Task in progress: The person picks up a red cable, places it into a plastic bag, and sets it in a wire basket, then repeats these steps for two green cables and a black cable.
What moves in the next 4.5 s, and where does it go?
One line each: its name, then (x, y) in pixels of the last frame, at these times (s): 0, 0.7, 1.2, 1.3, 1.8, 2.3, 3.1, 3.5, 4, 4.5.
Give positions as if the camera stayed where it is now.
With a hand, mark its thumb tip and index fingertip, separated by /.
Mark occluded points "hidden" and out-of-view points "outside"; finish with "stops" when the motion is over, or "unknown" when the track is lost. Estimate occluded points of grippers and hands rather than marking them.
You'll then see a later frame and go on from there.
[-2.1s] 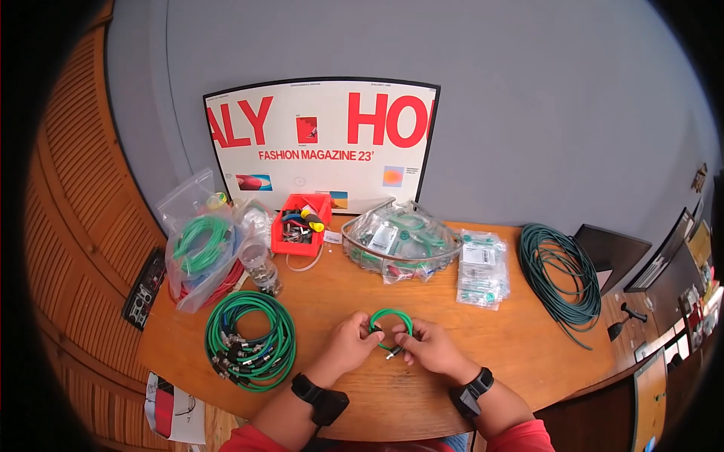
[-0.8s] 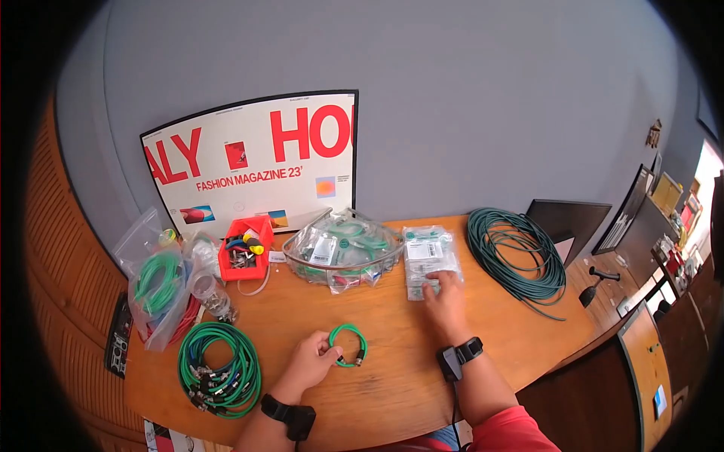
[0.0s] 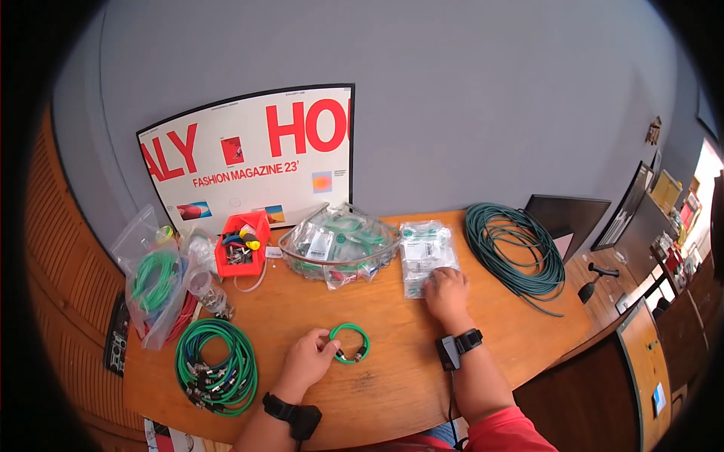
short green cable: (350, 342) (345, 343) (346, 342) (348, 342) (348, 346) (359, 337) (356, 340) (341, 336) (340, 347) (334, 342)
clear labeled plastic bag: (428, 260) (356, 289) (300, 307) (300, 307) (301, 316) (299, 316) (332, 333) (328, 327) (332, 334) (319, 328)
left hand: (336, 345)/(326, 335) (324, 332)/(323, 329) (295, 315)/(302, 309) (294, 315)/(300, 309) (292, 315)/(302, 312) (287, 315)/(295, 310) (322, 328)/(332, 326) (315, 323)/(329, 321) (321, 327)/(336, 323) (313, 323)/(323, 312)
right hand: (426, 284)/(431, 276) (381, 312)/(378, 303) (353, 334)/(358, 323) (354, 338)/(364, 329) (354, 345)/(377, 338) (368, 330)/(374, 323) (359, 326)/(364, 319) (354, 332)/(351, 317) (354, 335)/(350, 320) (356, 330)/(356, 326)

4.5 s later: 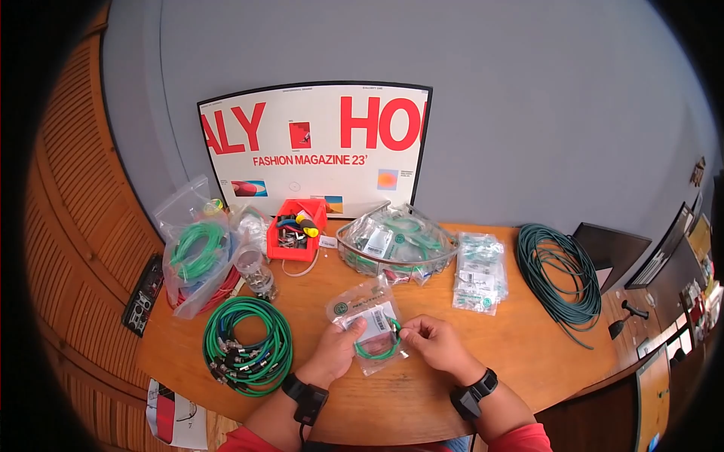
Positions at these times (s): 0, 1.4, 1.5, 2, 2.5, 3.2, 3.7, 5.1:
short green cable: (378, 340) (386, 349) (383, 348) (378, 345) (375, 337) (383, 344) (376, 341) (392, 335)
clear labeled plastic bag: (368, 324) (382, 335) (378, 335) (369, 329) (366, 327) (376, 332) (366, 329) (382, 330)
left hand: (364, 319)/(374, 309) (371, 324)/(387, 325) (367, 321)/(382, 322) (348, 310)/(374, 311) (347, 308)/(367, 308) (372, 325)/(383, 317) (374, 327)/(370, 312) (361, 317)/(369, 319)
right hand: (404, 332)/(404, 328) (400, 343)/(405, 335) (398, 343)/(399, 335) (399, 337)/(393, 328) (402, 333)/(391, 338) (394, 341)/(389, 339) (400, 330)/(398, 335) (403, 327)/(406, 338)

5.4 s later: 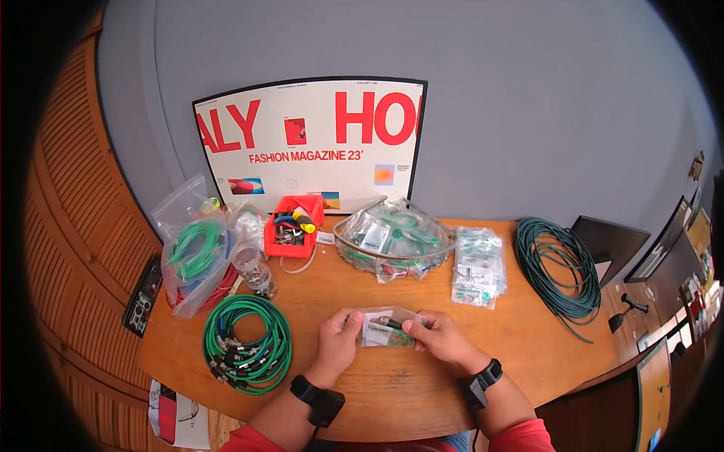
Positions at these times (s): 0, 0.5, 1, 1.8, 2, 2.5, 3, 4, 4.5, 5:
short green cable: (393, 331) (390, 334) (391, 335) (391, 334) (393, 336) (395, 332) (390, 329) (393, 333) (396, 341) (396, 348)
clear labeled plastic bag: (382, 327) (378, 328) (381, 328) (384, 330) (385, 330) (389, 328) (388, 327) (389, 330) (388, 335) (392, 342)
left hand: (359, 313)/(367, 317) (368, 317)/(376, 314) (365, 316)/(371, 318) (376, 333)/(367, 313) (379, 335)/(370, 313) (378, 334)/(378, 322) (384, 338)/(384, 321) (383, 342)/(379, 338) (384, 341)/(385, 333) (388, 343)/(389, 335)
right hand: (405, 323)/(410, 337) (404, 325)/(409, 335) (404, 327)/(410, 339) (401, 330)/(404, 332) (405, 332)/(405, 329) (407, 325)/(408, 323) (401, 326)/(403, 322) (403, 323)/(406, 314) (402, 332)/(405, 328) (400, 338)/(401, 333)

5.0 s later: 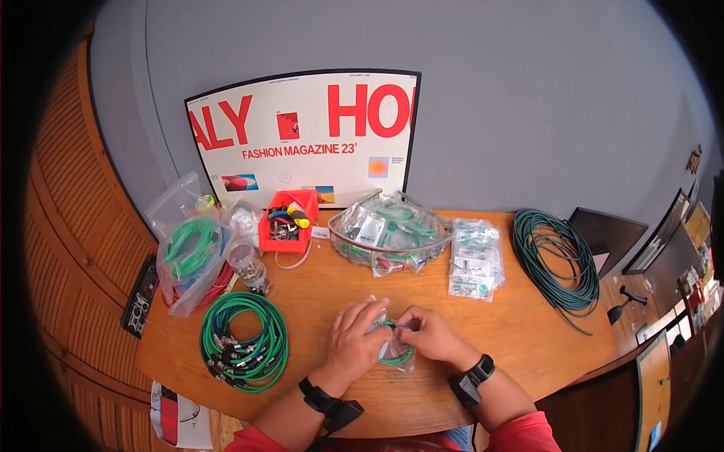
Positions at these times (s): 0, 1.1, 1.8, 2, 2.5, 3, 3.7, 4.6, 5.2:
short green cable: (394, 342) (390, 330) (383, 324) (386, 327) (398, 324) (428, 207) (398, 229) (410, 233) (410, 233)
clear labeled plastic bag: (389, 337) (383, 327) (374, 320) (373, 326) (382, 324) (412, 206) (388, 228) (399, 232) (399, 232)
left hand: (385, 338)/(385, 329) (377, 328)/(380, 315) (355, 306)/(359, 304) (359, 308)/(363, 306) (353, 307)/(361, 308) (359, 310)/(364, 314) (366, 313)/(371, 316) (370, 319)/(371, 318) (264, 307)/(264, 306)
right hand: (397, 333)/(399, 327) (392, 333)/(399, 319) (407, 309)/(409, 301) (394, 333)/(398, 318) (408, 319)/(413, 318) (437, 206)/(439, 208) (407, 220)/(411, 219) (415, 250)/(425, 236) (400, 333)/(401, 329)

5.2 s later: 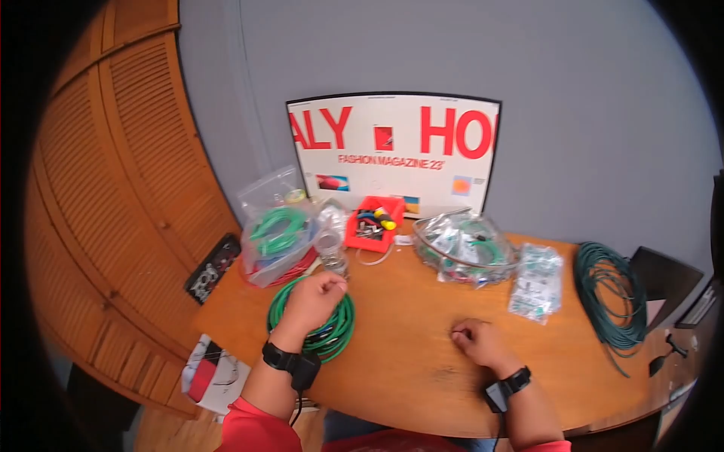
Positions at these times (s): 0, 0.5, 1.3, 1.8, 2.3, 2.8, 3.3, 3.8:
short black-green cable: hidden hidden (456, 289) (457, 293) (454, 330) stops
left hand: (344, 288)/(343, 288) (288, 293)/(281, 291) (420, 297)/(418, 293) (433, 315)/(436, 310) (440, 322)/(445, 330) (443, 319)/(455, 331) (435, 308)/(446, 325) (439, 318)/(455, 322)
right hand: (457, 335)/(458, 333) (458, 337)/(460, 334) (461, 324)/(463, 308) (462, 344)/(466, 340) (462, 333)/(465, 323) (474, 318)/(475, 311) (468, 320)/(456, 325) (463, 320)/(456, 330)

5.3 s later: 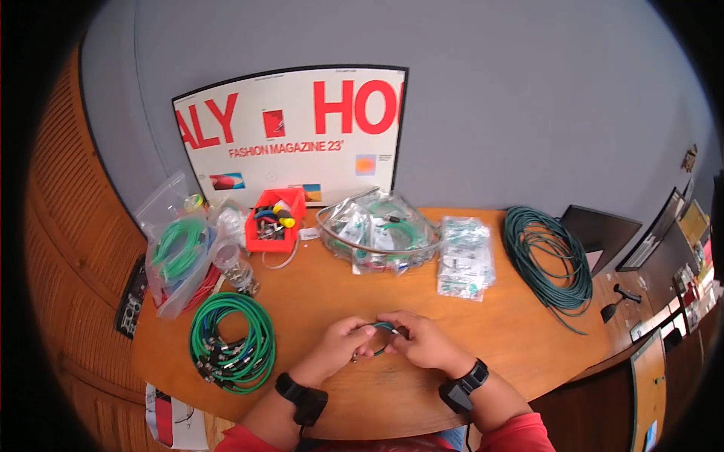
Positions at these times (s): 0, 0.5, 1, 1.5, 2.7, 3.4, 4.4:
clear labeled plastic bag: (465, 257) (465, 257) (465, 260) (449, 270) (376, 303) (387, 305) (322, 289)
left hand: (373, 327)/(376, 333) (373, 332)/(372, 326) (367, 332)/(362, 320) (362, 328)/(360, 321) (354, 315)/(352, 302) (367, 326)/(344, 290) (316, 300)/(316, 301)
right hand: (394, 337)/(382, 320) (464, 288)/(475, 271) (474, 286)/(490, 268) (452, 283)/(460, 262) (406, 316)/(410, 285) (401, 323)/(399, 315) (381, 335)/(386, 313)

